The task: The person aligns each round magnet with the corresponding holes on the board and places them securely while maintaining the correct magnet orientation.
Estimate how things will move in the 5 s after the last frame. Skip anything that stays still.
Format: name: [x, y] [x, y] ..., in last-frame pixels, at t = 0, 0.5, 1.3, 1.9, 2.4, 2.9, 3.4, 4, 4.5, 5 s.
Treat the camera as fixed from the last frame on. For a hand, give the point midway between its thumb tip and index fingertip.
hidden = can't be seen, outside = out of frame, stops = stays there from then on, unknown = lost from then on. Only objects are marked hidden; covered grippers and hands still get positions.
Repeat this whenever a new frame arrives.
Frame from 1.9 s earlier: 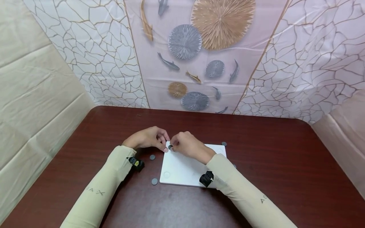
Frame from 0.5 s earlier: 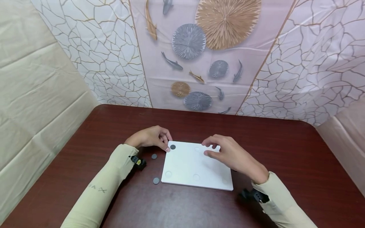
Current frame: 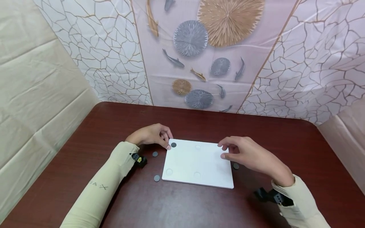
right hand: [222, 151] [234, 161] [238, 166] [238, 166] [241, 169] [240, 169] [241, 169] [241, 168] [242, 165] [239, 162]

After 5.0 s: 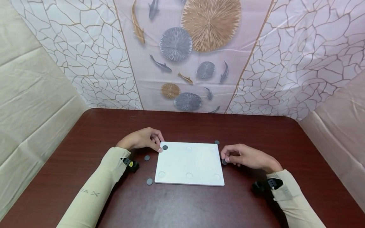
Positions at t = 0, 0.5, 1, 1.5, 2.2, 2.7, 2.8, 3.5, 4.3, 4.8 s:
round dark gray magnet: [224, 163] [221, 159] [217, 155] [208, 151] [198, 150] [192, 149] [190, 148] stops
right hand: [227, 159] [224, 156] [220, 153] [211, 149] [202, 148] [196, 146] [195, 146] [193, 146] [196, 146] [198, 144]

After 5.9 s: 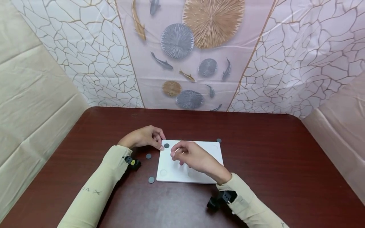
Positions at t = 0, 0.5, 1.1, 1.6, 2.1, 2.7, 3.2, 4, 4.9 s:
right hand: [176, 154] [163, 164] [154, 177] [155, 179] [155, 180] [157, 178] [153, 176] [152, 177] [158, 172]

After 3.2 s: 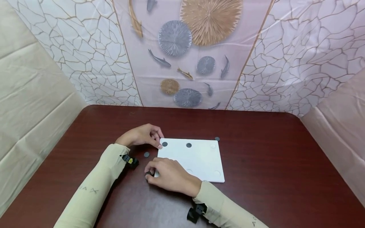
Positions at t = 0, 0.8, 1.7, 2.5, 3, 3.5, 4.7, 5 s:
round dark gray magnet: [147, 175] [147, 175] [151, 173] [165, 166] [172, 161] [176, 162] [188, 157] [190, 156]
right hand: [151, 174] [150, 175] [156, 170] [170, 164] [179, 160] [182, 159] [193, 155] [195, 153]

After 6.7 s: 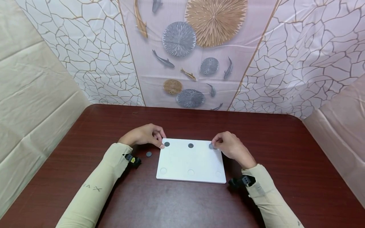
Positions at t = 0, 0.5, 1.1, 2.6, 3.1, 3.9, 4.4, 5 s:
right hand: [216, 144] [218, 143] [219, 144] [220, 145] [220, 145] [222, 141] [226, 136] [227, 133]

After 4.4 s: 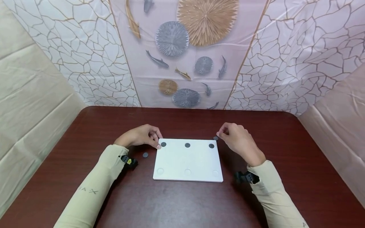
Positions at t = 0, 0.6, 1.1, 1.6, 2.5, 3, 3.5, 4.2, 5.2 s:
round dark gray magnet: [216, 138] [216, 138] [216, 138] [216, 139] [217, 140] [220, 140] [218, 136] [211, 137] [202, 142]
right hand: [222, 135] [223, 131] [220, 136] [218, 139] [219, 141] [223, 141] [220, 136] [213, 138] [206, 145]

